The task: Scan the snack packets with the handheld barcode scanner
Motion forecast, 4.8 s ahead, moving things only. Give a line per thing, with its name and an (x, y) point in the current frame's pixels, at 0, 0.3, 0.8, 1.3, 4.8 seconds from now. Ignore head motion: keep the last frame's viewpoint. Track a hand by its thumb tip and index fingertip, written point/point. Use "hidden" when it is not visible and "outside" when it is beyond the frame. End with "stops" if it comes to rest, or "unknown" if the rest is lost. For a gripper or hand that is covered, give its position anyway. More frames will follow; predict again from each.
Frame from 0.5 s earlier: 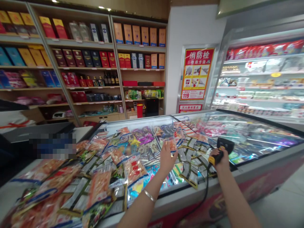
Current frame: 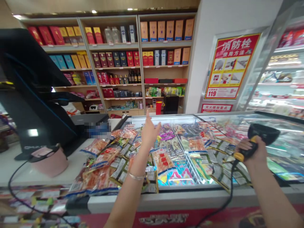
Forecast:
black and yellow barcode scanner: (256, 139) (211, 123) (175, 136) (176, 135) (269, 157)
orange snack packet with blue edges: (128, 134) (128, 134) (130, 134) hidden (210, 148)
left hand: (160, 123)/(149, 112) (131, 128)/(124, 125) (134, 133)/(126, 132) unknown
right hand: (253, 138)/(252, 140) (207, 121)/(207, 125) (170, 134)/(173, 137) (171, 134)/(174, 137) (261, 156)/(264, 158)

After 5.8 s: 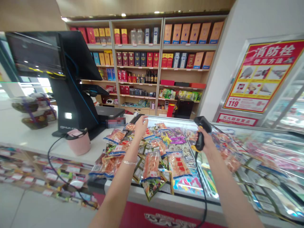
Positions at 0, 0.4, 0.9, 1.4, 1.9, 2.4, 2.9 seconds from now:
black and yellow barcode scanner: (201, 130) (177, 140) stops
left hand: (147, 119)/(149, 117) (147, 138)/(141, 134) (152, 142)/(147, 134) (151, 140)/(144, 132) (149, 141)/(146, 134) (145, 138)/(145, 131) (144, 127)/(143, 123)
right hand: (197, 127)/(199, 132) (172, 138)/(174, 143) stops

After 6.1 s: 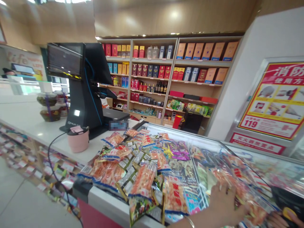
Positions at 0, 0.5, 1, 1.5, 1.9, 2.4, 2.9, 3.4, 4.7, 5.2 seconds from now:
black and yellow barcode scanner: (292, 211) (294, 213) outside (208, 155) (186, 155) (187, 156) (183, 154) (181, 154) (174, 153) (173, 153)
small orange snack packet: (227, 179) (230, 182) (230, 188) hidden hidden hidden hidden hidden hidden hidden
green and white snack packet: hidden hidden hidden hidden hidden (143, 150) (146, 140) (145, 140) (150, 142) (149, 143)
left hand: (254, 208)/(235, 185) (253, 208)/(236, 186) (228, 182)/(219, 164) (154, 143)/(150, 140) (147, 156)/(144, 153) (147, 143)/(146, 144) (140, 132)/(141, 135) (141, 132)/(142, 135) (147, 134)/(147, 137) (147, 133)/(147, 136)

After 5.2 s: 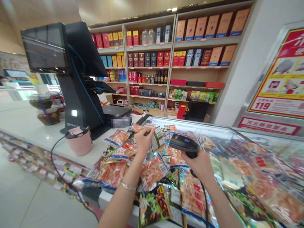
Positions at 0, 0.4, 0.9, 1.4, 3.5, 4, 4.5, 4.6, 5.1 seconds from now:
black and yellow barcode scanner: (187, 148) (190, 148) (259, 152) outside hidden (199, 147) (198, 149) (199, 150) (195, 151)
green and white snack packet: (157, 139) (157, 140) (176, 137) (254, 185) hidden hidden hidden hidden hidden
orange snack packet with blue edges: (175, 157) (175, 157) (175, 157) (175, 157) (175, 157) (175, 157) (177, 155) (179, 158) (182, 159)
left hand: (154, 128)/(154, 131) (154, 129)/(154, 132) (168, 126)/(167, 130) (257, 183)/(243, 166) (239, 149)/(237, 138) (166, 133)/(163, 136) (172, 151)/(167, 143) (172, 153)/(170, 147) (175, 155)/(175, 146)
right hand: (182, 151)/(187, 153) (183, 148)/(189, 154) (244, 147)/(246, 153) outside unknown

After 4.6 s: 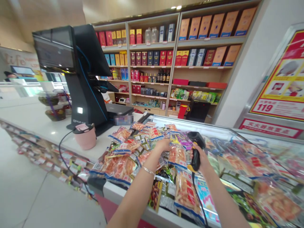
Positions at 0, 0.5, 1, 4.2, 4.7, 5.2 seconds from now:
black and yellow barcode scanner: (196, 148) (193, 149) (198, 148) hidden hidden (260, 166)
orange snack packet with blue edges: (177, 155) (180, 156) (172, 139) (249, 176) (247, 176) (236, 176)
left hand: (171, 150)/(169, 145) (174, 153)/(174, 145) (169, 139)/(167, 129) (280, 202)/(259, 177) (266, 191)/(253, 170) (168, 151)/(165, 138)

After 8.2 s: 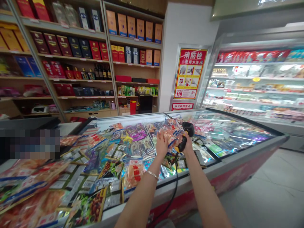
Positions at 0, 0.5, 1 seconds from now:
black and yellow barcode scanner: hidden (189, 132) (159, 126)
left hand: (167, 136)/(163, 130) (157, 127)/(157, 124) (111, 127)/(115, 123)

